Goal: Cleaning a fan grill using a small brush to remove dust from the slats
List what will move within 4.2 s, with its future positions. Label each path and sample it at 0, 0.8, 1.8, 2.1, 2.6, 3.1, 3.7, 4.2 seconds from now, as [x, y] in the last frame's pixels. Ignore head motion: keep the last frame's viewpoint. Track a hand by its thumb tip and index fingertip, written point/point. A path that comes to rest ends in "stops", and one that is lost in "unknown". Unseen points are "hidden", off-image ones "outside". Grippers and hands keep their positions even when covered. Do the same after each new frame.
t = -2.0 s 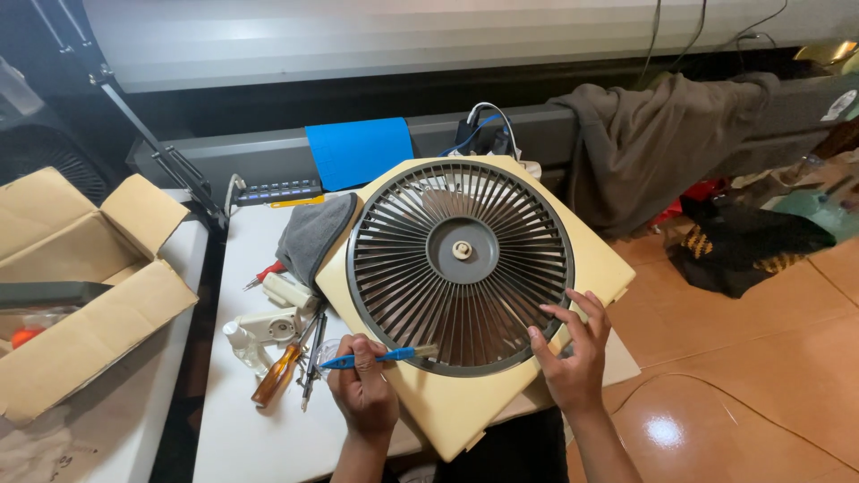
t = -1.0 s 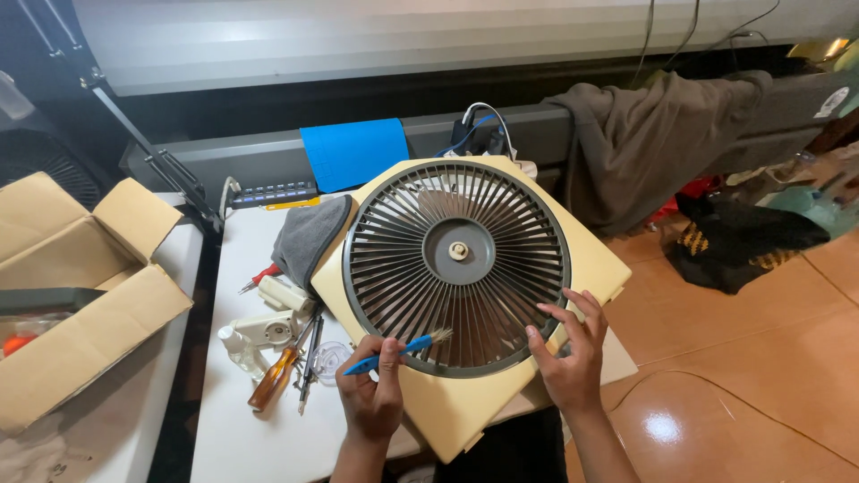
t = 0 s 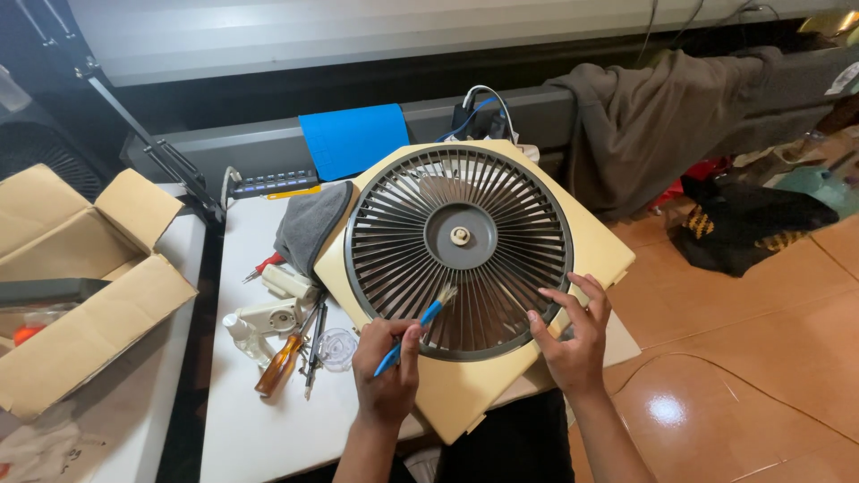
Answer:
small blue-handled brush: [415, 330] [408, 339] [397, 358] [401, 353] [398, 356] [422, 328] [396, 358] [388, 368]
left hand: [412, 327]/[420, 331] [391, 337]/[415, 334] [380, 347]/[402, 351] [387, 340]/[409, 348] [382, 339]/[408, 350] [419, 330]/[428, 320] [375, 348]/[404, 354] [361, 363]/[386, 366]

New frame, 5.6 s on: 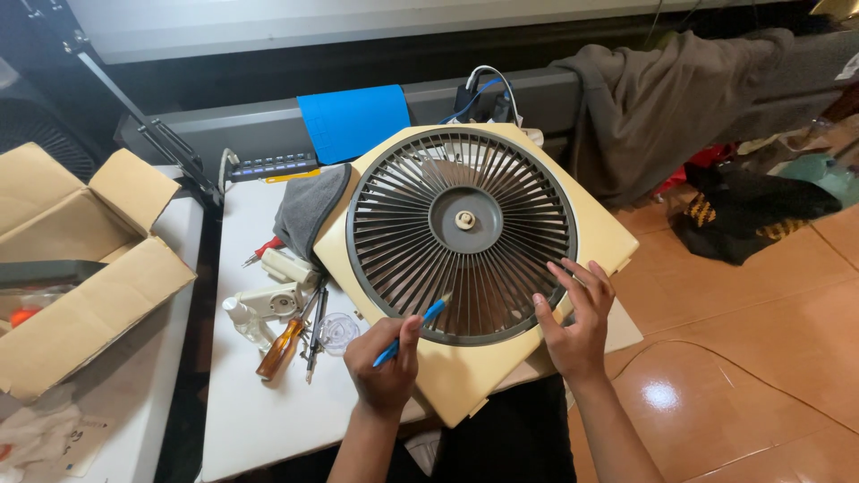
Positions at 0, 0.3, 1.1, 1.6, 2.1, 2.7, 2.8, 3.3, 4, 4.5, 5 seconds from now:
small blue-handled brush: [413, 329] [424, 316] [421, 318] [420, 322] [413, 339] [409, 336] [403, 341] [390, 347] [418, 323] [449, 306] [414, 324]
left hand: [414, 320]/[417, 327] [428, 318]/[430, 311] [426, 316]/[426, 310] [412, 323]/[418, 332] [395, 331]/[414, 342] [391, 330]/[409, 334] [381, 328]/[404, 342] [343, 338]/[378, 351] [406, 324]/[423, 321] [439, 319]/[447, 308] [383, 328]/[409, 323]
right hand: [539, 297]/[550, 267] [539, 297]/[549, 267] [539, 297]/[550, 268] [538, 298]/[549, 267] [539, 297]/[550, 268] [538, 298]/[549, 268] [538, 297]/[549, 268] [545, 295]/[546, 296] stops

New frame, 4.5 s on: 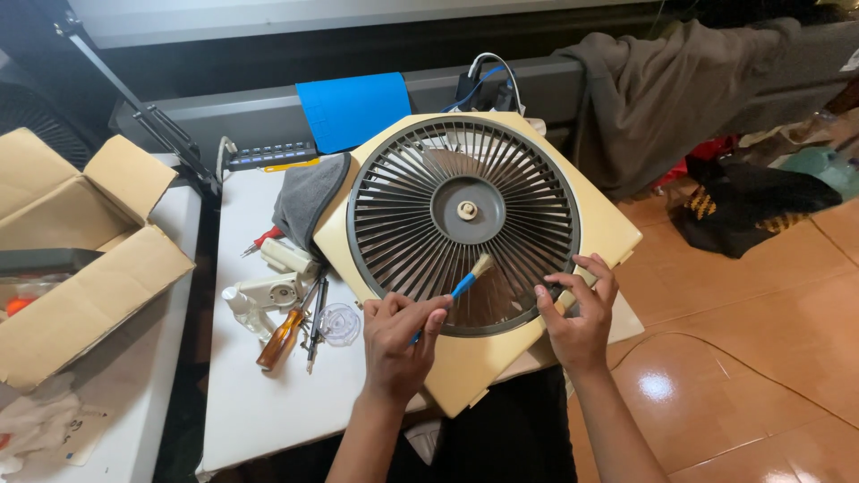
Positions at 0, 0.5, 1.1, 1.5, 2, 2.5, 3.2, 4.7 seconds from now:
small blue-handled brush: [451, 297] [416, 314] [434, 298] [432, 296] [409, 340] [417, 344] [432, 297] [419, 308]
left hand: [441, 310]/[449, 299] [385, 319]/[410, 314] [433, 306]/[436, 304] [439, 309]/[433, 298] [407, 343]/[412, 349] [418, 349]/[423, 350] [431, 304]/[442, 293] [417, 316]/[426, 312]

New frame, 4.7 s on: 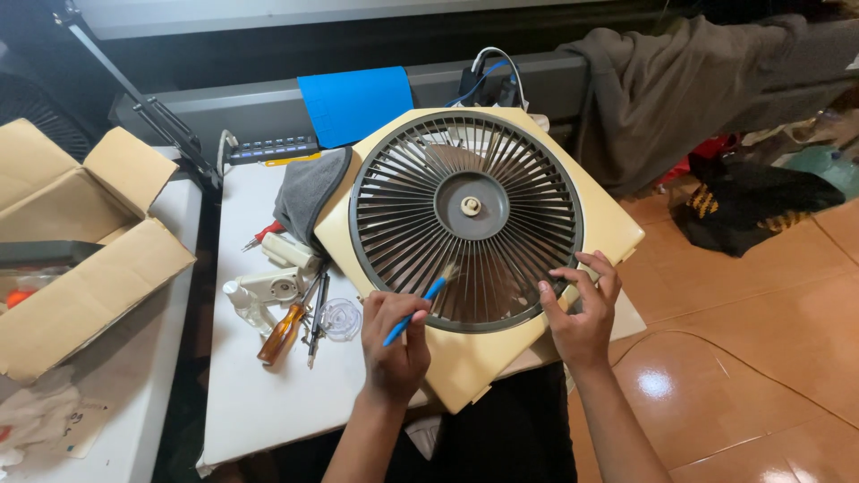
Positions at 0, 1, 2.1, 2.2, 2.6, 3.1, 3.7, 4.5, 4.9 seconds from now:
small blue-handled brush: [420, 305] [422, 302] [407, 325] [405, 325] [380, 327] [388, 326] [425, 319] [439, 309] [436, 303]
left hand: [418, 313]/[427, 308] [422, 306]/[433, 303] [401, 316]/[411, 329] [397, 316]/[410, 329] [360, 329]/[384, 329] [378, 321]/[399, 332] [427, 312]/[433, 318] [448, 312]/[446, 307] [442, 307]/[444, 300]
right hand: [546, 286]/[551, 277] [547, 285]/[552, 276] [544, 287]/[551, 279] [544, 286]/[552, 278] [547, 286]/[552, 277] [537, 295]/[554, 280] [522, 304]/[550, 272] [533, 298]/[537, 268] [533, 297]/[537, 268]

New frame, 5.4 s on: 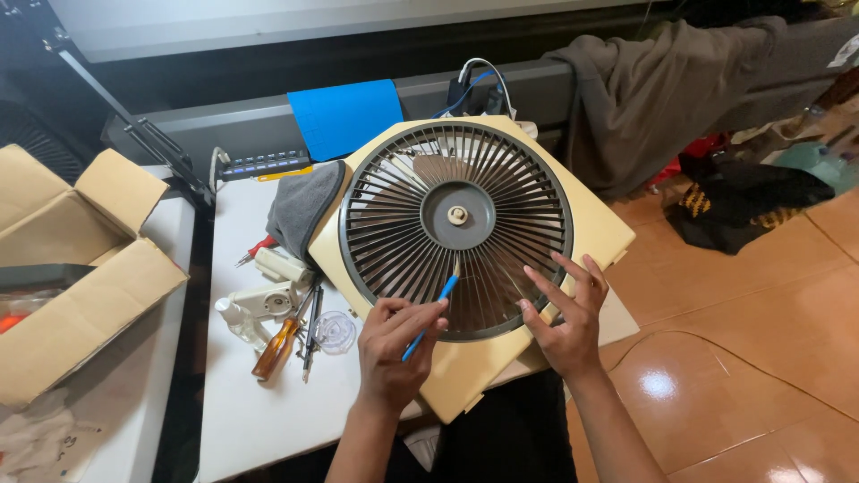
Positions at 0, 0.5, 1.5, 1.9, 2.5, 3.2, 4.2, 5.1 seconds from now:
small blue-handled brush: [432, 313] [439, 309] [441, 266] [426, 271] [433, 285] [432, 290] [435, 300] [431, 293]
left hand: [442, 316]/[446, 303] [446, 310]/[453, 297] [459, 262]/[457, 259] [443, 268]/[445, 263] [450, 278]/[451, 280] [450, 285]/[448, 282] [455, 298]/[452, 292] [447, 286]/[452, 276]
right hand: [525, 302]/[529, 273] [510, 303]/[514, 270] [506, 302]/[514, 267] [524, 293]/[557, 247] [529, 292]/[559, 248] [531, 292]/[555, 254] [532, 291]/[549, 262] [531, 291]/[550, 262]

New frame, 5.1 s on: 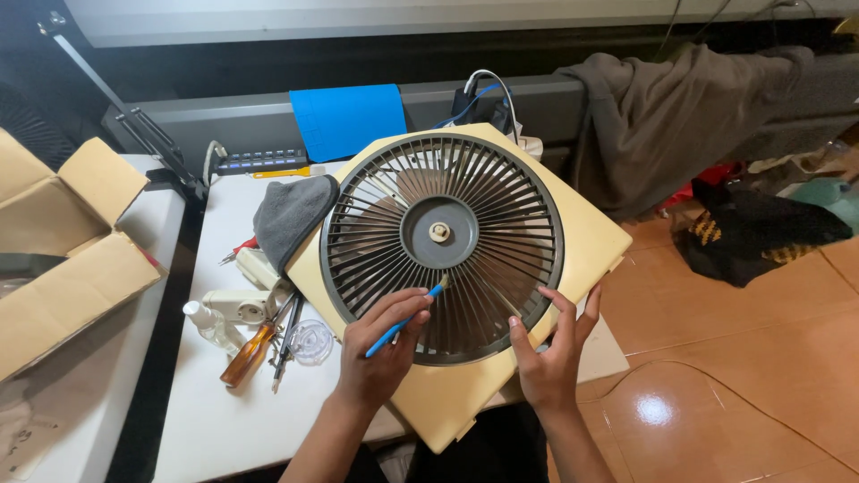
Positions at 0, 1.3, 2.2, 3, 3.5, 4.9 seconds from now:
small blue-handled brush: [407, 318] [401, 326] [402, 318] [406, 333] [407, 337] [401, 346]
left hand: [424, 313]/[430, 302] [416, 324]/[417, 331] [417, 314]/[427, 309] [426, 328]/[430, 334] [427, 335]/[430, 336] [420, 338]/[425, 348]

